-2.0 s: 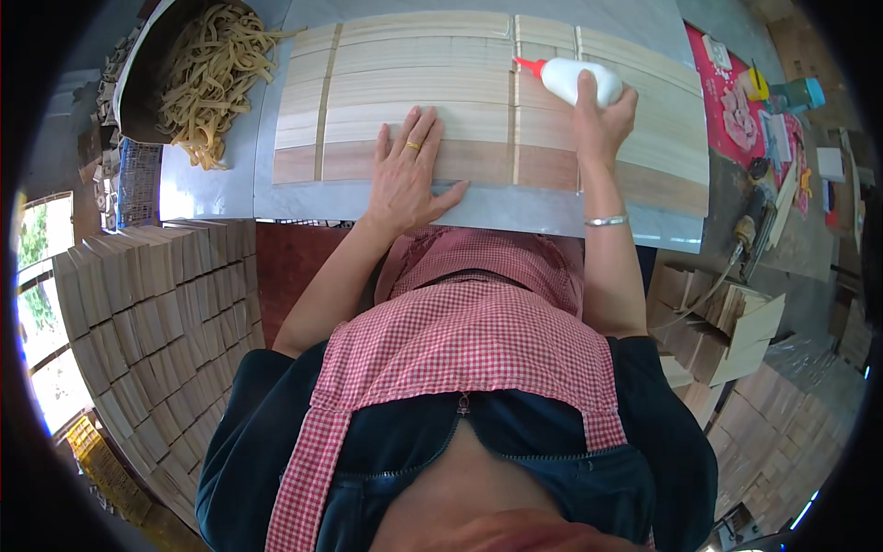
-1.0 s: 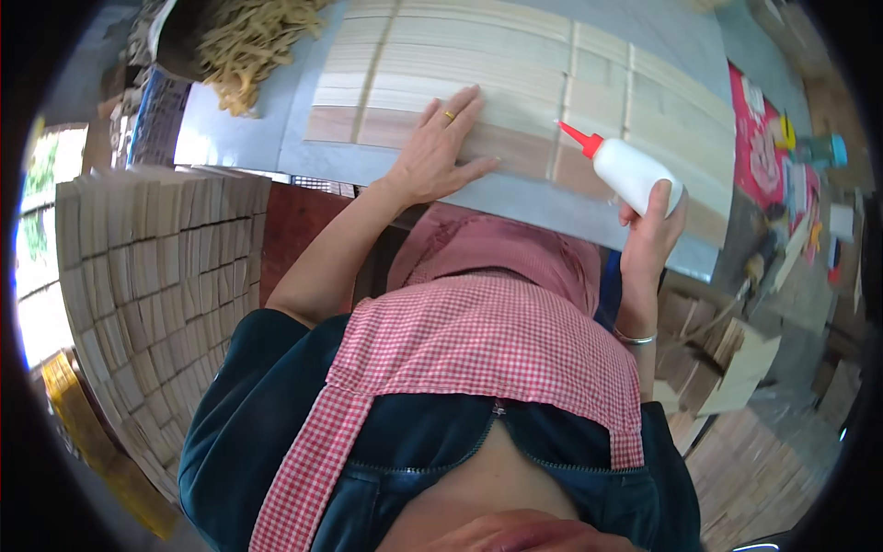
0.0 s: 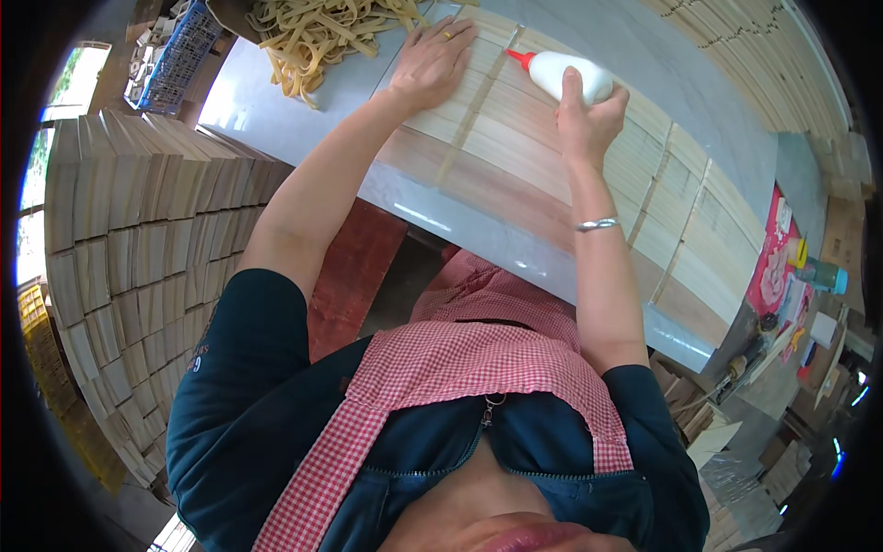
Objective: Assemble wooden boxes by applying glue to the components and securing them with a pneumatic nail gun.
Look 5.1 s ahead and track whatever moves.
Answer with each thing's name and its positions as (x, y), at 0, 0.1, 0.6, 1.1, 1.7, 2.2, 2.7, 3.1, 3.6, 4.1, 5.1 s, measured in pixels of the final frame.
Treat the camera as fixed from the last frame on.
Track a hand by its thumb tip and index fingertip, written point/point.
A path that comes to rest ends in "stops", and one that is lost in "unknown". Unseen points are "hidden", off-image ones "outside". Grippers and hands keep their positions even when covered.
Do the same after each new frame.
white glue bottle with red nozzle: (567, 77) (558, 93) (524, 174) (506, 215) (761, 280) (778, 249) (775, 257) stops
pinkish grooved wooden box strip: (531, 204) (531, 204) (531, 204) (531, 204) (531, 204) (531, 204) (531, 204) (531, 204) (589, 175) (626, 210) (626, 210)
set of pale grooved wooden strips: (607, 155) (607, 155) (607, 155) (607, 155) (607, 155) (607, 155) (607, 155) (607, 155) (618, 138) (611, 130) (611, 130)
left hand: (467, 52)/(474, 30) (467, 51)/(475, 27) (440, 98)/(449, 65) (441, 95)/(444, 64) (385, 106)/(379, 76) (392, 190)/(388, 161) (430, 214)/(430, 185) (502, 225)/(518, 199) (528, 178)/(539, 153) (520, 187)/(539, 157) (462, 194)/(479, 164)
right hand: (568, 70)/(593, 83) (562, 87)/(589, 97) (526, 164)/(563, 160) (513, 208)/(541, 195) (762, 294)/(760, 286) (768, 246)/(781, 249) (688, 181)/(674, 162) (708, 246)/(712, 227) (695, 288)/(713, 271) (638, 307)/(653, 286) (767, 286)/(767, 291)

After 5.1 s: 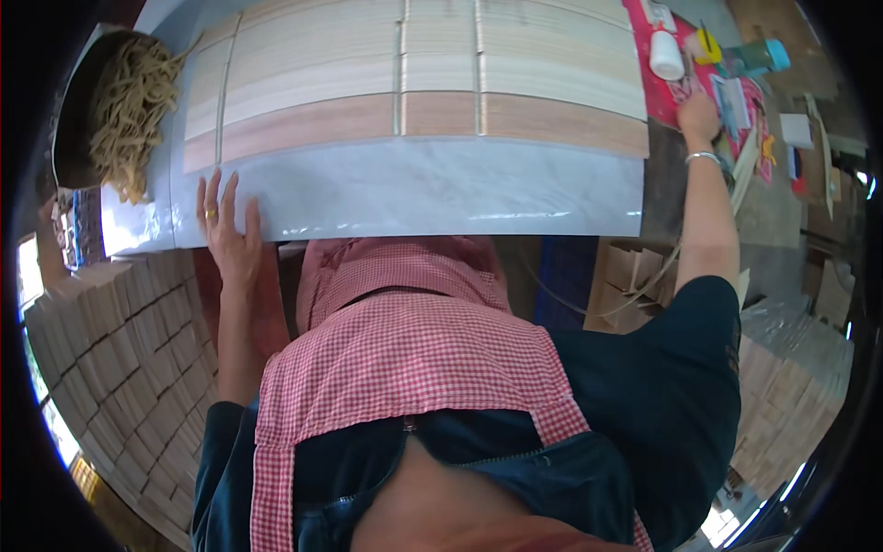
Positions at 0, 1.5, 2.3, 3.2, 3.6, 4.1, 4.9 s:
pinkish grooved wooden box strip: (386, 115) (385, 58) (374, 154) (361, 176) (371, 179) (357, 192) (377, 173)
tan rubber band: hidden hidden hidden hidden hidden (142, 158) (225, 188)
left hand: (248, 203)/(237, 174) (267, 149)/(279, 114) (307, 163)/(301, 115) (319, 211)/(293, 127) (327, 216)/(314, 150) (326, 215)/(311, 180) (314, 214)/(294, 127)
right hand: (687, 98)/(692, 103) (526, 99)/(524, 92) (422, 198)/(425, 189) (331, 219)/(296, 214) (194, 166)/(180, 162) (157, 149)/(160, 147) (287, 156)/(293, 157)

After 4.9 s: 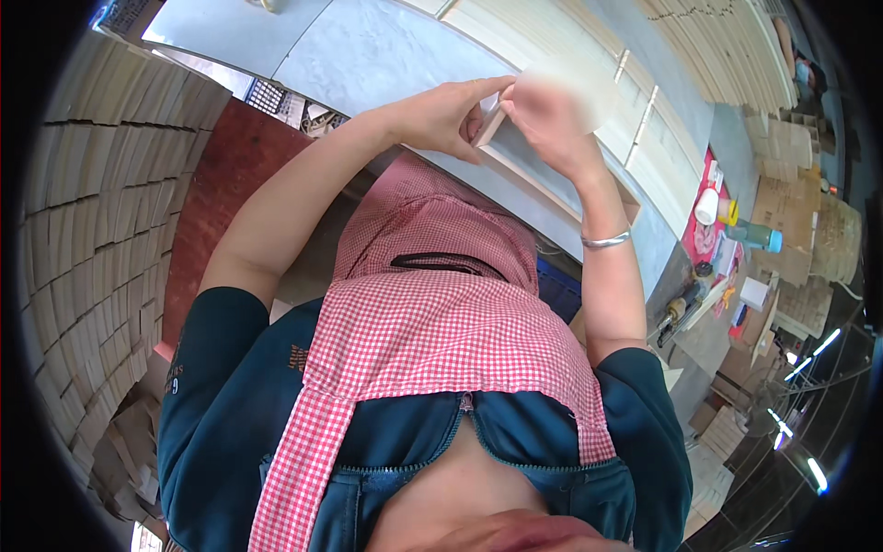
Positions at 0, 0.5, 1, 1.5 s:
tan rubber band: (419, 70) (480, 162) (533, 189) (531, 188)
left hand: (473, 160)/(510, 84) (468, 144)/(511, 74) (449, 142)/(497, 75) (463, 125)/(478, 79)
right hand: (512, 105)/(512, 108) (492, 196)/(496, 203) (620, 236)/(637, 210) (609, 235)/(624, 205)

